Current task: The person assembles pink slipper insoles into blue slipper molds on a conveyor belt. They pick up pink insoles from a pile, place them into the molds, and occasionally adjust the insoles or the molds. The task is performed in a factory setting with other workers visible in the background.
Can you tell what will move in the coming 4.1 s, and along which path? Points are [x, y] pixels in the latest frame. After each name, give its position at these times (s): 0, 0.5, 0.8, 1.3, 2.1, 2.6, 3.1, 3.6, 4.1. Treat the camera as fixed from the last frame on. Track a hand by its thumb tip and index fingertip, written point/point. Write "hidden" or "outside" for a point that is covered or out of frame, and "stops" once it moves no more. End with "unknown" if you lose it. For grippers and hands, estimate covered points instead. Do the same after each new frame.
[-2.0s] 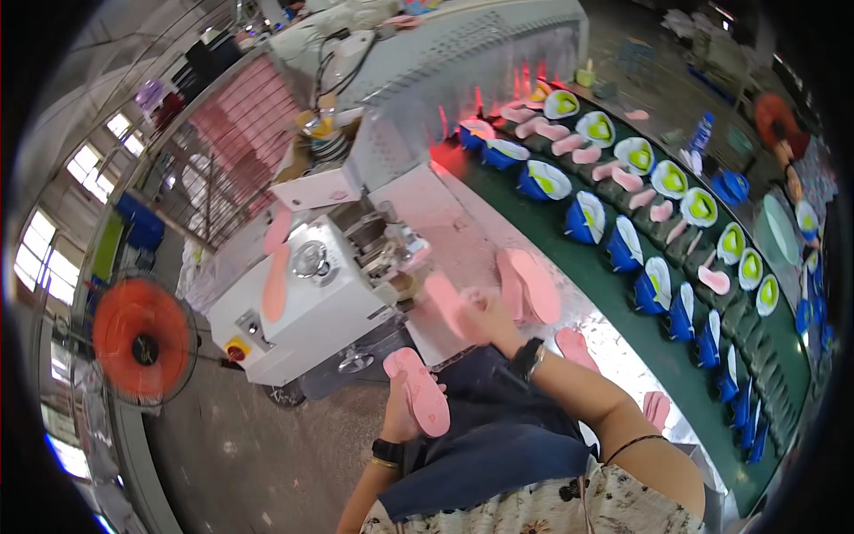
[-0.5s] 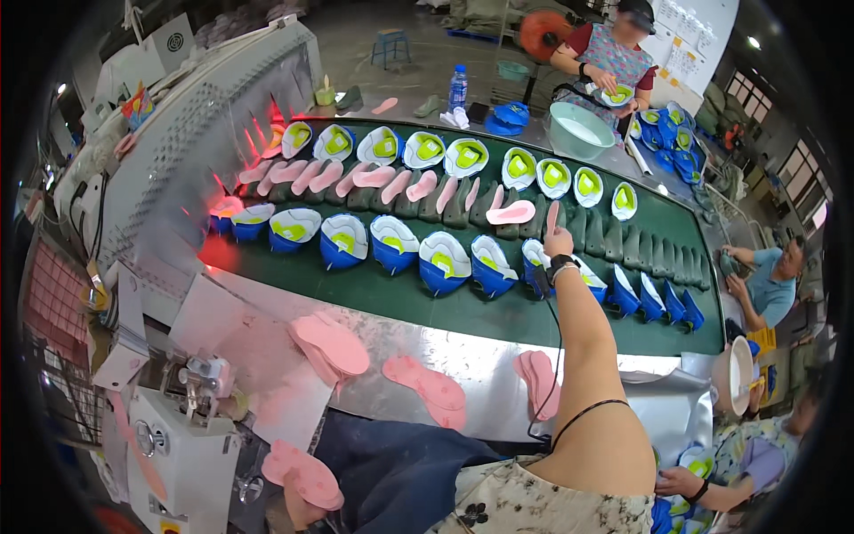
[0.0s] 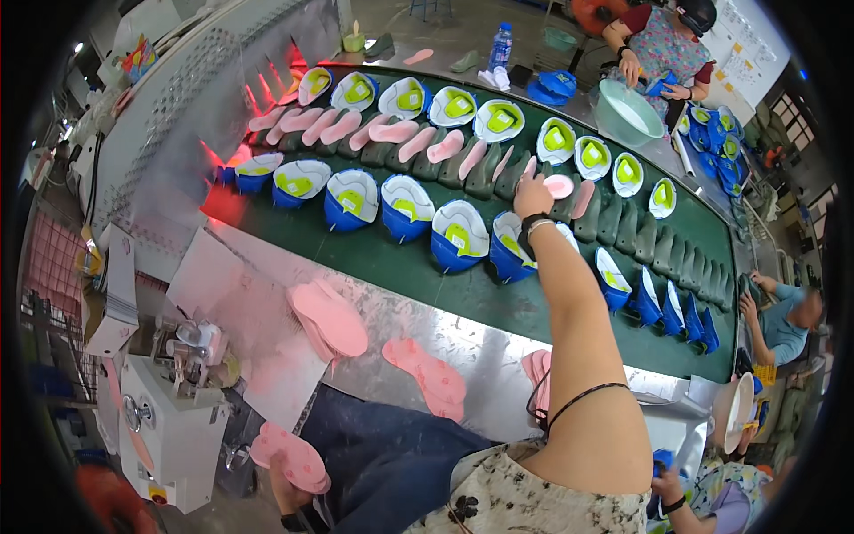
stack of pink insoles: [290, 458] [299, 453] [296, 452] [308, 437] [308, 477] [297, 480] [296, 470] [295, 459] [318, 447]
pink insole: [551, 187] [543, 175] [531, 188] stops
pink insole: hidden hidden hidden hidden [217, 362] [193, 327] [485, 189] [581, 200] [578, 214]
left hand: [277, 452]/[288, 444] [287, 445]/[299, 437] [283, 447]/[295, 437] [302, 435]/[309, 422] [288, 467]/[307, 456] [280, 472]/[296, 463] [283, 467]/[293, 460] [288, 457]/[298, 443] [312, 446]/[314, 430]
right hand: [518, 185]/[527, 173] [531, 183]/[539, 172] [476, 179]/[481, 168] [322, 357]/[321, 349] [229, 331]/[237, 318] [213, 320]/[225, 307] [467, 207]/[475, 203] [580, 214]/[583, 210] [449, 261]/[450, 251]

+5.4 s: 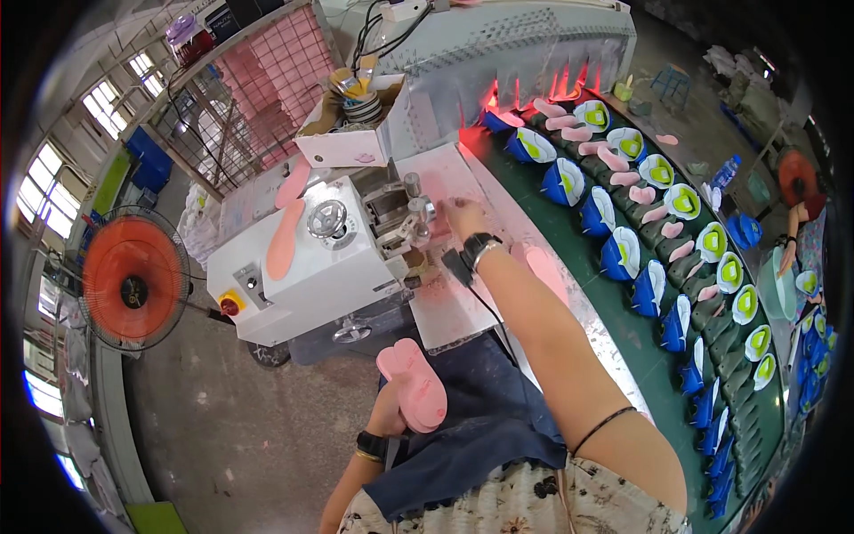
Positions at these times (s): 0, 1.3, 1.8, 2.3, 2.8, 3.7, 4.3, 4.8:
stack of pink insoles: [414, 384] [438, 368] [416, 402] [399, 396] [415, 378] [437, 364] [417, 392] [415, 387]
pink insole: [436, 200] hidden [717, 309] stops
pink insole: hidden [462, 345] [432, 238] [433, 205] [683, 272] [727, 323] stops
pink insole: hidden hidden hidden hidden hidden [440, 339] [437, 218] [482, 181]
left hand: [401, 380]/[412, 372] [433, 358]/[443, 358] [404, 380]/[431, 387] [385, 377]/[407, 380] [409, 359]/[423, 365] [434, 346]/[446, 352] [407, 373]/[420, 376] [413, 398]/[414, 382]
right hand: [428, 206]/[437, 210] [478, 349]/[480, 350] [446, 242]/[456, 232] [436, 213]/[439, 214] [669, 287]/[674, 285] [465, 346]/[467, 345] [463, 246]/[471, 219] [470, 202]/[471, 204]

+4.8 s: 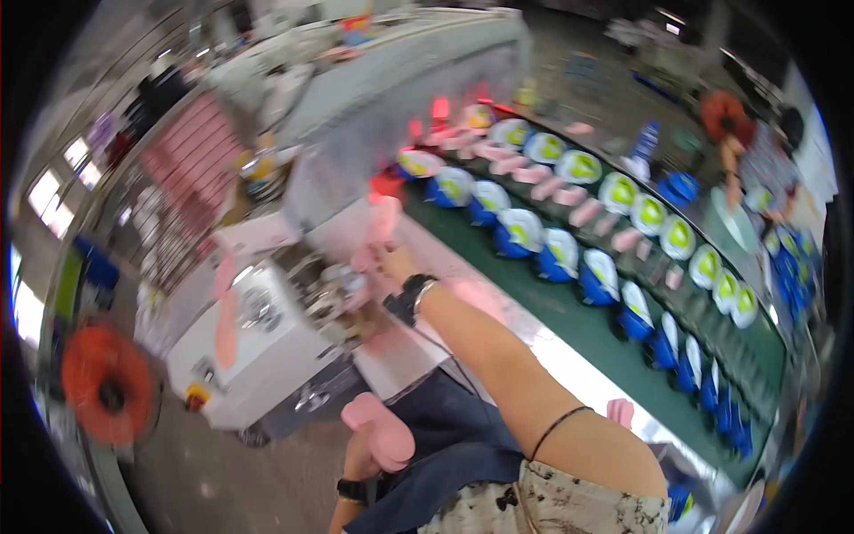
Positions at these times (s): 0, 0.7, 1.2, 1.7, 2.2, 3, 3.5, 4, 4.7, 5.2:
stack of pink insoles: [380, 430] [398, 423] [399, 425] [384, 447] [373, 444] [390, 421] [393, 426] [399, 422] [393, 453] [386, 448]
pink insole: [382, 227] [682, 281] stops
pink insole: hidden hidden [415, 400] [350, 287] [368, 253] [671, 287] [695, 294] stops
pink insole: hidden hidden hidden hidden hidden hidden hidden [427, 398] [359, 302] [450, 236]
left hand: [382, 440]/[379, 425] [398, 413]/[410, 413] [399, 410]/[407, 406] [366, 430]/[391, 428] [354, 431]/[376, 431] [379, 400]/[396, 405] [381, 416]/[395, 418] [386, 403]/[409, 406] [375, 436]/[398, 432] [373, 435]/[400, 435]
right hand: [373, 251]/[376, 252] [680, 300]/[683, 299] [427, 392]/[432, 386] [377, 296]/[384, 279] [363, 264]/[369, 269] [665, 304]/[667, 301] [666, 292]/[673, 281] [431, 387]/[430, 387] [392, 292]/[398, 277] [447, 248]/[446, 251]

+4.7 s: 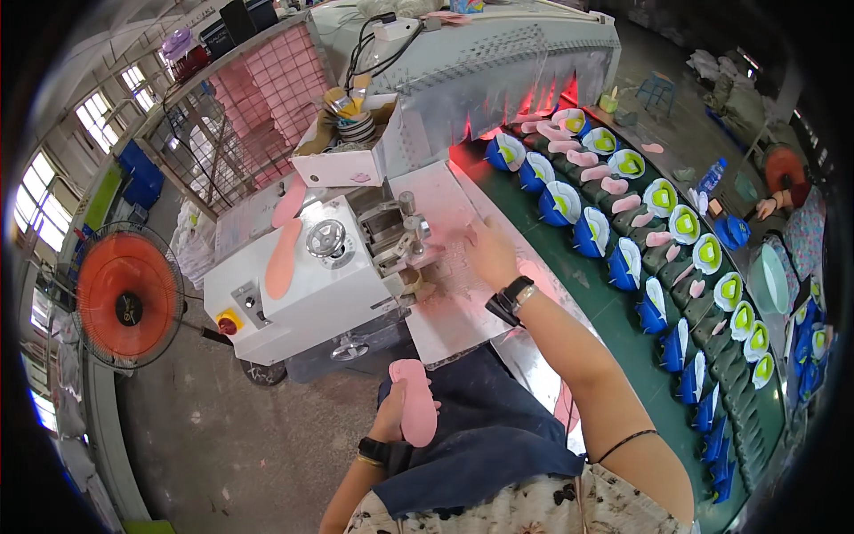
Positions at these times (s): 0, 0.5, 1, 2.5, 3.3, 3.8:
stack of pink insoles: [415, 402] [408, 396] [428, 384] [417, 408] [436, 383] [454, 381]
pink insole: [444, 232] [534, 197] [724, 356] [726, 348] stops
pink insole: hidden hidden hidden [457, 223] [731, 381] [729, 358]
left hand: [403, 380]/[426, 382] [401, 379]/[425, 387] [427, 372]/[436, 376] [409, 384]/[432, 388] [436, 370]/[444, 377] [458, 372]/[458, 375]
right hand: [461, 242]/[469, 230] [521, 215]/[519, 219] [713, 365]/[719, 362] [453, 229]/[463, 230] [722, 392]/[724, 389] [499, 369]/[495, 368]

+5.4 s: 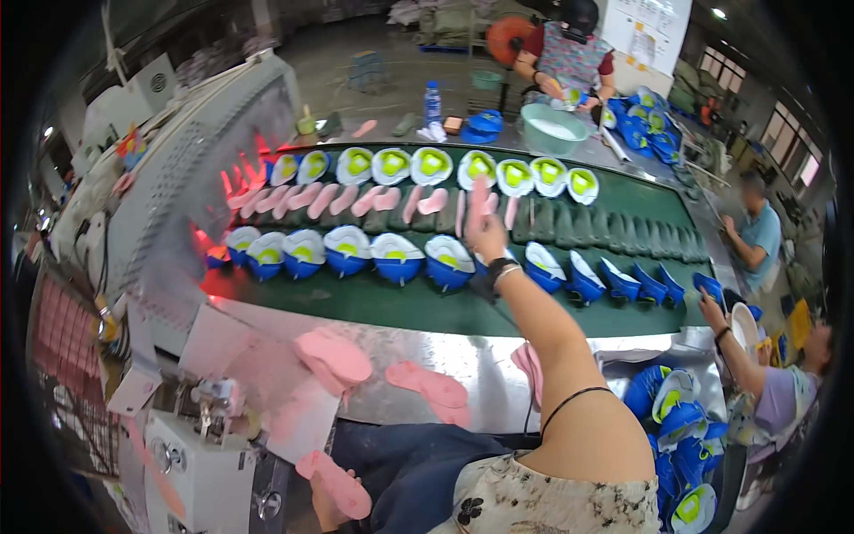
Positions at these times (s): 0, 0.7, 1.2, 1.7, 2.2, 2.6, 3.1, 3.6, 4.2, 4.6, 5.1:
stack of pink insoles: [335, 483] [341, 473] [345, 516] [344, 506] [333, 503] [327, 482] [333, 475] [322, 501] [341, 510] [337, 500] [339, 481]
pink insole: [478, 204] [542, 219] stops
pink insole: hidden hidden [281, 418] [229, 381] [255, 294] [561, 222] [555, 235] stops
pink insole: hidden hidden hidden hidden hidden hidden hidden [295, 439] [244, 399] [242, 307] [585, 226]
left hand: [312, 472]/[336, 467] [335, 476]/[343, 469] [314, 505]/[339, 492] [319, 501]/[334, 492] [316, 503]/[329, 492] [322, 481]/[324, 473] [322, 477]/[331, 468] [289, 496]/[312, 475] [315, 503]/[332, 487] [317, 502]/[330, 495] [320, 471]/[333, 463]
right hand: [476, 221]/[477, 221] [402, 311]/[402, 308] [283, 409]/[284, 400] [250, 368]/[245, 348] [265, 312]/[272, 319] [560, 234]/[563, 227] [454, 252]/[457, 247] [308, 426]/[305, 416] [254, 373]/[252, 354] [254, 329]/[260, 328] [581, 241]/[584, 235]

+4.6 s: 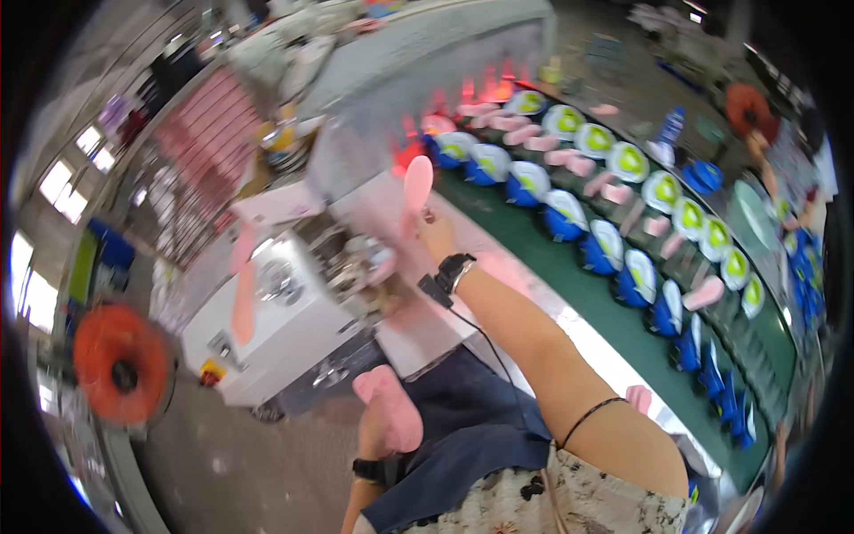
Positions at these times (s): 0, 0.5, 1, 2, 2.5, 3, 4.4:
stack of pink insoles: [390, 407] [406, 392] [415, 394] [429, 401] [429, 403] [424, 407] [423, 424]
pink insole: [703, 292] [703, 292] [697, 274] [715, 291] [712, 264] [701, 267] [701, 267]
pink insole: [415, 195] [723, 288] [725, 277] [725, 277] [725, 277] [720, 283] [715, 294]
left hand: [372, 401]/[385, 400] [397, 375]/[410, 374] [406, 378]/[417, 380] [419, 383]/[434, 389] [420, 386]/[432, 391] [415, 390]/[430, 395] [400, 402]/[435, 399]
right hand: [412, 220]/[416, 222] [711, 299]/[715, 296] [676, 284]/[676, 276] [682, 288]/[689, 280] [710, 273]/[712, 267] [713, 294]/[717, 291] [415, 268]/[425, 256]

